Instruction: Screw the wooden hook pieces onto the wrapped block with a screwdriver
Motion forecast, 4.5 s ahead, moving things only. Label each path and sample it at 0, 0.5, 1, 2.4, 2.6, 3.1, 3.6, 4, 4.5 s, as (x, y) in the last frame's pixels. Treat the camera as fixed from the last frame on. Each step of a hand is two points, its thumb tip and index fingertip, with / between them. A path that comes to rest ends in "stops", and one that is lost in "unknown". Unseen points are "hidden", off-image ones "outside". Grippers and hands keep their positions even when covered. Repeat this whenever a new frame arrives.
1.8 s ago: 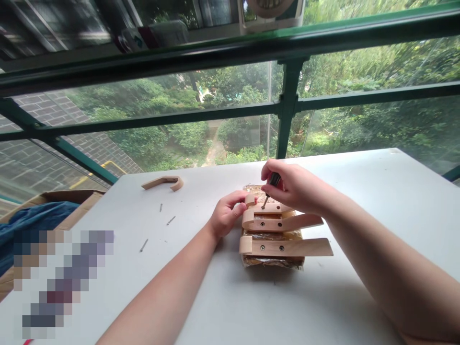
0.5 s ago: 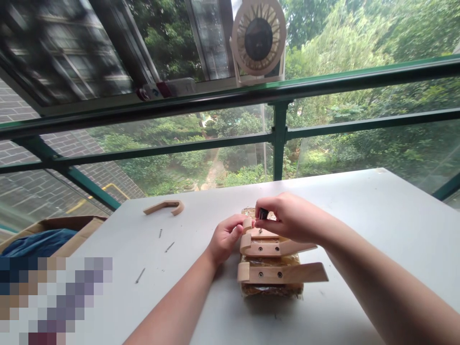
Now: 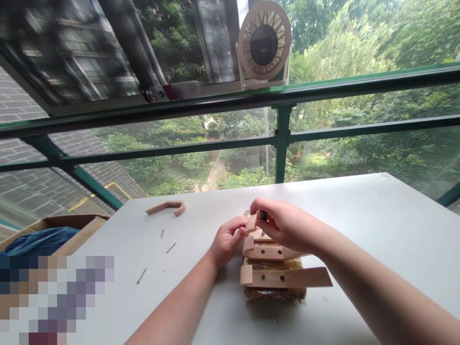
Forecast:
right hand: (259, 222)/(254, 217) (275, 223)/(260, 222) (264, 226)/(266, 222) (271, 217)/(270, 214) (272, 218)/(268, 214) (269, 218)/(267, 215) (265, 220)/(264, 217) (267, 221)/(263, 218) (276, 225)/(263, 223)

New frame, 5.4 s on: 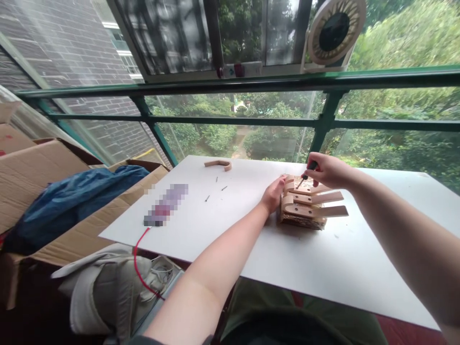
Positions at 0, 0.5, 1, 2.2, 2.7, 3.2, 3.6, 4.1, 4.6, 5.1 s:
black-handled screwdriver: (307, 172) (305, 174) hidden (309, 174) (314, 188) (317, 187) (354, 175) (336, 186) (335, 186) (327, 171)
wrapped block with wooden hooks: (303, 203) (302, 202) (303, 202) (306, 205) (311, 220) (312, 221) (308, 218) (300, 204) stops
left hand: (284, 178)/(296, 179) (293, 183)/(290, 173) (308, 186)/(304, 172) (306, 227)/(293, 191) (304, 248)/(293, 208) (307, 250)/(295, 210) (304, 244)/(291, 206) (300, 225)/(290, 198) (272, 209)/(269, 203) (281, 170)/(285, 174)

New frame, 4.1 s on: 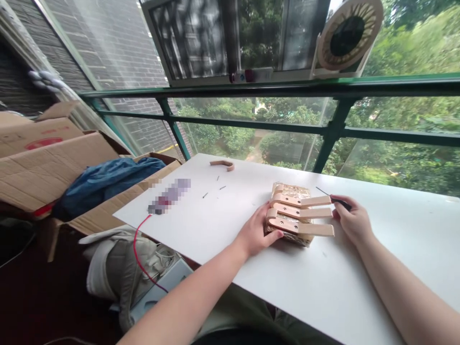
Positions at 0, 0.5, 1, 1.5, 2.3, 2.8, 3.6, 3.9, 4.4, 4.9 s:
black-handled screwdriver: (335, 199) (334, 200) (319, 182) (299, 182) (297, 181) (294, 180) (292, 180) (296, 179) stops
left hand: (283, 234)/(279, 205) (260, 215)/(259, 207) (275, 177)/(280, 180) (277, 183)/(287, 188) (276, 182)/(286, 193) (276, 181)/(285, 194) (276, 181)/(286, 193) (276, 181)/(287, 194) (276, 181)/(286, 190) (275, 182)/(285, 187)
right hand: (335, 203)/(332, 197) (334, 204)/(331, 198) (326, 184)/(326, 181) (304, 182)/(301, 180) (302, 180)/(299, 177) (296, 183)/(291, 179) (291, 184)/(290, 181) (291, 179)/(300, 181) (299, 185)/(291, 182) (291, 185)/(301, 186)

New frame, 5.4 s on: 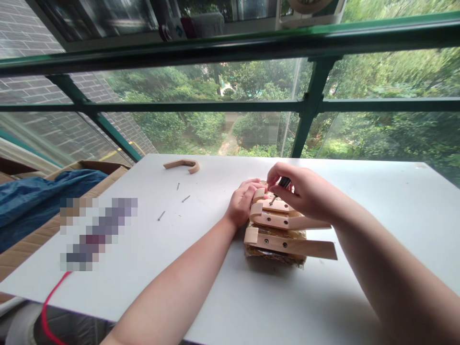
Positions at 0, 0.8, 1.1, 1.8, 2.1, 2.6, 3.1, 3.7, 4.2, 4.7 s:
right hand: (275, 189)/(273, 187) (277, 192)/(290, 188) (280, 186)/(281, 184) (281, 191)/(278, 189) (275, 195)/(278, 195) (274, 190)/(278, 191) (273, 190)/(280, 191) (271, 190)/(280, 190) (281, 187)/(274, 179) (276, 192)/(288, 192)

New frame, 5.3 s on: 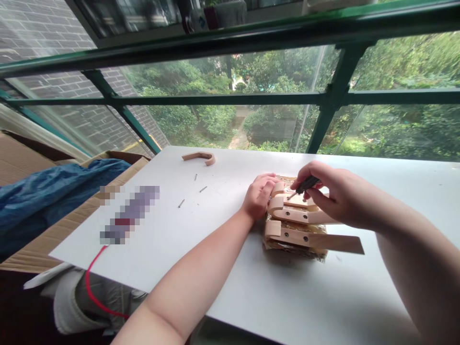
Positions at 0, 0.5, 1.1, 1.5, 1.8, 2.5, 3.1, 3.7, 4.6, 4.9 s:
wrapped block with wooden hooks: (295, 218) (295, 219) (294, 217) (294, 217) (294, 218) (295, 219) (296, 219) (292, 219) (293, 224) (293, 230)
left hand: (271, 180)/(285, 189) (271, 180)/(283, 189) (272, 179)/(284, 188) (271, 180)/(284, 190) (271, 179)/(284, 187) (271, 180)/(283, 191) (270, 181)/(282, 194) (265, 176)/(270, 172) (270, 177)/(268, 179) (271, 177)/(270, 180)

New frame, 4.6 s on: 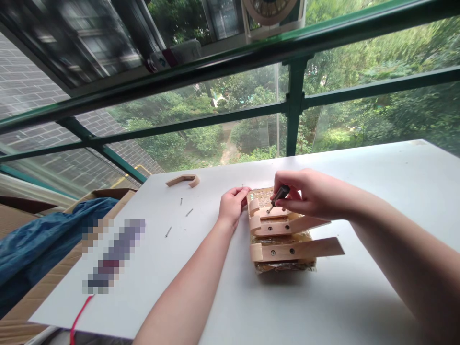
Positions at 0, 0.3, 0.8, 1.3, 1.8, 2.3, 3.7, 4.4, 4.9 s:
left hand: (250, 188)/(250, 190) (251, 189)/(251, 190) (250, 188)/(251, 191) (249, 189)/(249, 194) (246, 188)/(246, 193) (247, 188)/(249, 191) (253, 201)/(260, 195) (252, 202)/(262, 195) (250, 199)/(259, 194)
right hand: (279, 204)/(282, 199) (280, 204)/(282, 200) (279, 204)/(280, 200) (279, 206)/(280, 202) (278, 208)/(278, 204) (277, 206)/(277, 203) (278, 203)/(269, 199) (274, 204)/(274, 201) (273, 204)/(278, 200)

